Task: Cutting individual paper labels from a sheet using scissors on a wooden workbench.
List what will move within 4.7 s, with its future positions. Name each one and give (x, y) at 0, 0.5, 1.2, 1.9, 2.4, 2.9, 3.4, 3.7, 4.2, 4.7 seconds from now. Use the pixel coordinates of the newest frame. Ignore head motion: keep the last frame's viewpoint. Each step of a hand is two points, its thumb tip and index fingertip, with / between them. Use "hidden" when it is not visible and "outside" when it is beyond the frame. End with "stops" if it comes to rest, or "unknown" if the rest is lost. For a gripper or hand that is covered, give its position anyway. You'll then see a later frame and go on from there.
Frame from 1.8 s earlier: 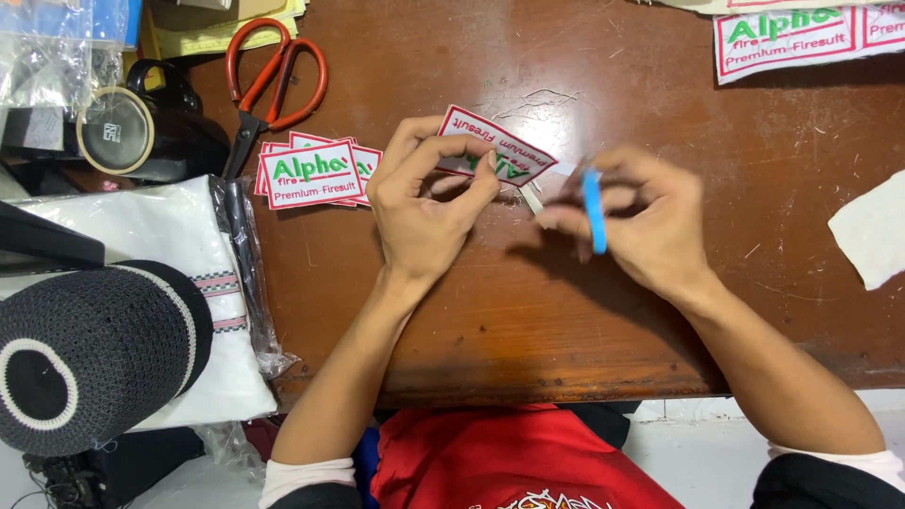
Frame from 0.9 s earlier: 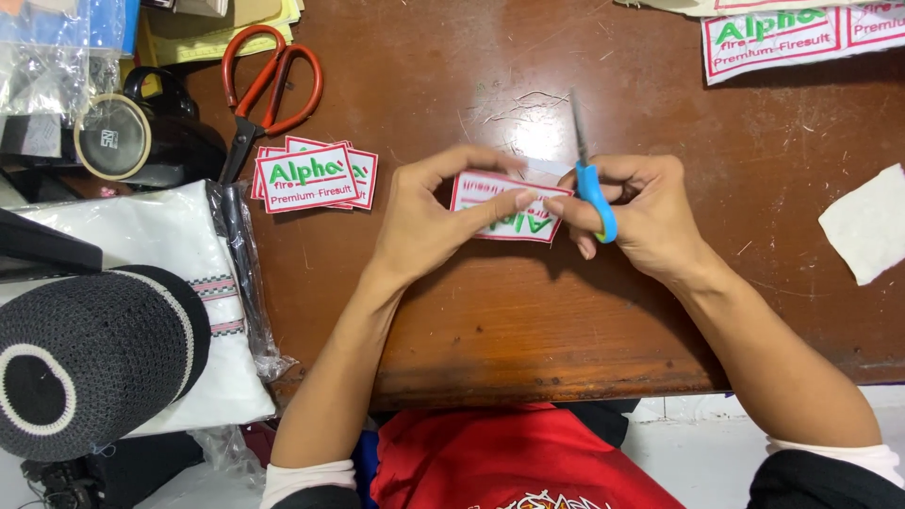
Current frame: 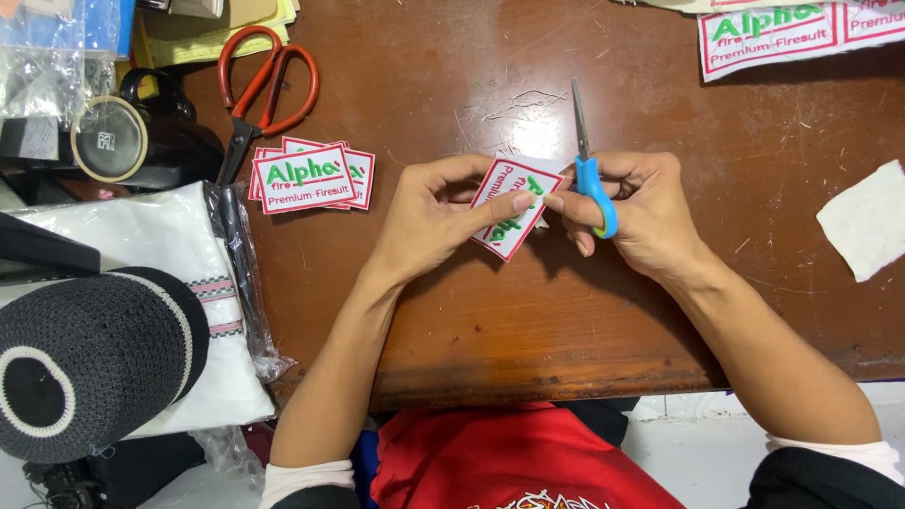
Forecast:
blue-handled scissors: (587, 164) (620, 136) (690, 93) (619, 133) (620, 130) (592, 166) (583, 171) (587, 162) (598, 151) (597, 150)
Alpha label with red border: (511, 206) (501, 221) (483, 196) (507, 212) (521, 166) (532, 214) (526, 221) (520, 215) (515, 209) (507, 202)
left hand: (535, 203)/(525, 177) (523, 201)/(516, 188) (498, 175)/(483, 155) (517, 193)/(509, 175) (513, 186)/(488, 130) (527, 209)/(530, 189) (525, 214)/(525, 197) (519, 210)/(517, 194) (514, 203)/(512, 189) (502, 197)/(503, 181)
right hand: (544, 200)/(550, 192) (568, 165)/(576, 160) (625, 115)/(639, 121) (566, 158)/(573, 151) (569, 155)/(576, 146) (551, 203)/(559, 176) (541, 208)/(549, 191) (540, 203)/(549, 180) (554, 187)/(562, 175) (551, 186)/(557, 173)

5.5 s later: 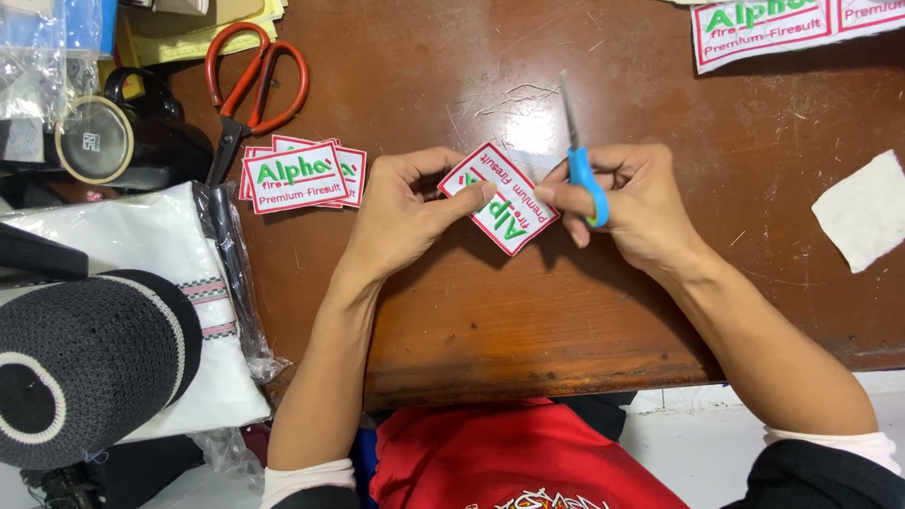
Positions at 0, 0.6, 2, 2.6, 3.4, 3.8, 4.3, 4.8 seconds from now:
blue-handled scissors: (578, 156) (542, 202) stops
Alpha label with red border: (498, 198) (446, 155) (460, 163) (464, 166) (469, 170) stops
left hand: (496, 192)/(495, 180) (449, 147)/(435, 145) (472, 168)/(445, 148) (478, 170)/(452, 148) (484, 175)/(459, 149) stops
right hand: (536, 189)/(540, 177) (524, 265)/(535, 242) (520, 267)/(532, 247) (519, 260)/(536, 246) (516, 259)/(533, 243) stops

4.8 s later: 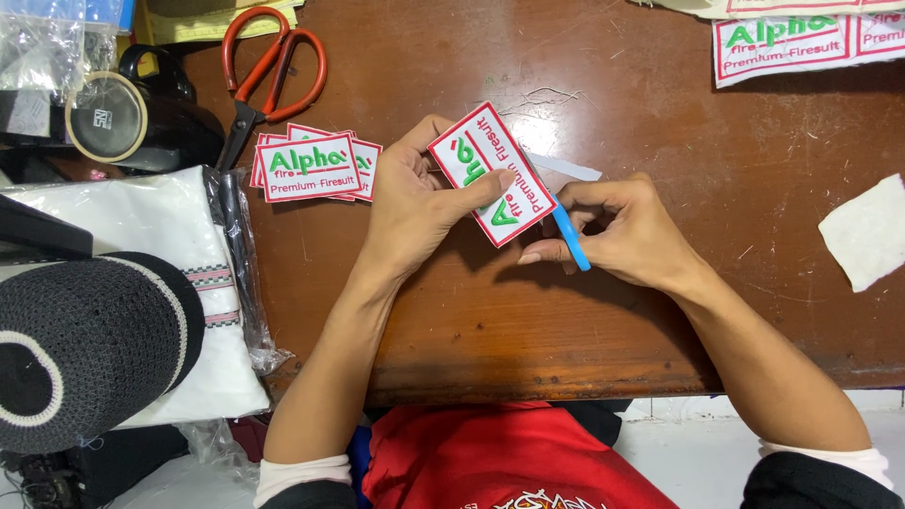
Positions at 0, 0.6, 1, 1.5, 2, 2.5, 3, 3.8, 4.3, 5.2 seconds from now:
blue-handled scissors: (559, 212) (586, 181) (611, 169) (617, 161) (651, 137) (578, 198) (556, 217) stops
Alpha label with red border: (492, 174) (480, 167) (534, 185) (530, 175) (535, 179) (490, 151) (481, 160) (479, 159) (483, 163) (491, 168)
left hand: (507, 180)/(482, 148) (496, 169)/(494, 151) (542, 202)/(552, 185) (557, 189)/(549, 174) (560, 196)/(555, 183) (524, 165)/(507, 142) (515, 165)/(494, 145) (509, 165)/(488, 144) (516, 170)/(495, 144) (523, 175)/(504, 151)
right hand: (528, 263)/(545, 242) (550, 222)/(558, 211) (560, 211)/(572, 221) (564, 193)/(570, 183) (590, 160)/(597, 167) (539, 249)/(550, 228) (526, 276)/(539, 252) (526, 271)/(542, 253) stops

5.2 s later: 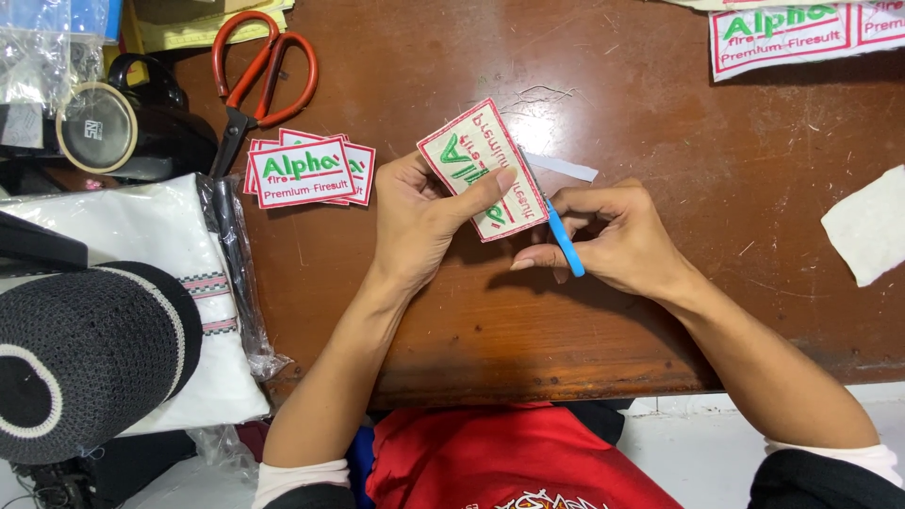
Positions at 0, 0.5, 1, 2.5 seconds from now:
blue-handled scissors: (552, 215) (552, 213) (553, 208) (607, 155)
Alpha label with red border: (484, 170) (488, 171) (489, 173) (564, 197)
left hand: (516, 177)/(496, 153) (520, 179)/(501, 154) (523, 182)/(503, 156) (505, 153)/(512, 160)
right hand: (520, 267)/(536, 251) (519, 263)/(536, 246) (521, 256)/(538, 245) (572, 195)/(590, 189)

